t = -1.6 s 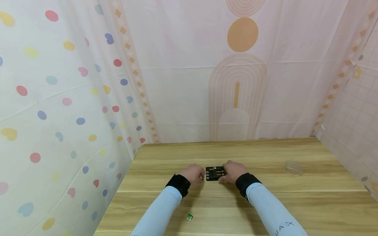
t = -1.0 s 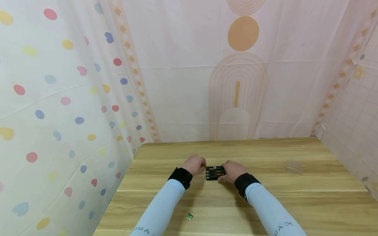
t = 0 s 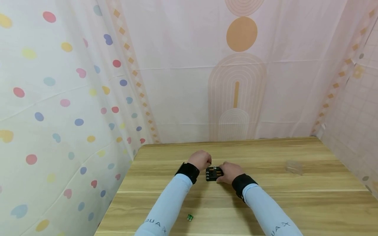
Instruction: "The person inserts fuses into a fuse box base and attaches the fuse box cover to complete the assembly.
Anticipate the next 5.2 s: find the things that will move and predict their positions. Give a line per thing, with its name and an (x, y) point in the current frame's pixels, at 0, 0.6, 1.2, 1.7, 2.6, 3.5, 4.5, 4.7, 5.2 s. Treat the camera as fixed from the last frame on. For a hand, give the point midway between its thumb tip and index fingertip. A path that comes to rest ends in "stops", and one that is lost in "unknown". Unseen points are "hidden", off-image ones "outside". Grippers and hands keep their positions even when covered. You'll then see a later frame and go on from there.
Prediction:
left hand: (201, 164) (204, 164) (203, 169) stops

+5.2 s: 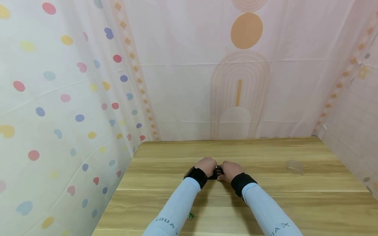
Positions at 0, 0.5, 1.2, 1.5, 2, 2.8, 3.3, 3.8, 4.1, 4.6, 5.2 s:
green blade fuse: (191, 216) (191, 216) (191, 216) (191, 216) (191, 216) (191, 216) (191, 216) (191, 216) (190, 216) (193, 204) (191, 200)
left hand: (203, 170) (203, 170) (202, 171) (199, 171) (197, 170) (192, 179) (188, 189) (187, 199) (187, 198) stops

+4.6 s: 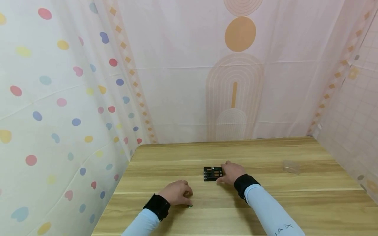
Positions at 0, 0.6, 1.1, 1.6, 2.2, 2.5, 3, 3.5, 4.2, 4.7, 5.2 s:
green blade fuse: (190, 206) (189, 202) (187, 202) (190, 192) (194, 181) (195, 176) (202, 169) (206, 166) (210, 170) hidden hidden
left hand: (183, 199) (181, 200) (181, 200) (182, 195) (185, 181) (187, 176) (193, 170) (197, 167) (202, 169) (202, 172) (202, 173)

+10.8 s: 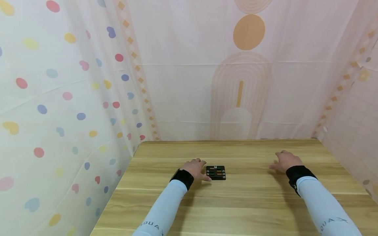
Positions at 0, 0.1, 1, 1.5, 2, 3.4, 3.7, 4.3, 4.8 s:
clear plastic fuse box cover: hidden hidden (292, 168) (285, 164) (273, 161) (226, 162) (220, 165) (216, 170) (214, 172)
right hand: (263, 161) (269, 162) (282, 171) (276, 165) (262, 159) (216, 162) (209, 165) (205, 172) (204, 173)

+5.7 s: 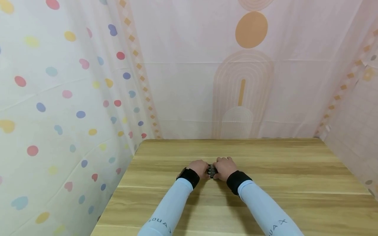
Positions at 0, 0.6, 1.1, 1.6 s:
left hand: (199, 176) (199, 175) (192, 167) (183, 160)
right hand: (205, 173) (205, 171) (212, 162) (239, 154)

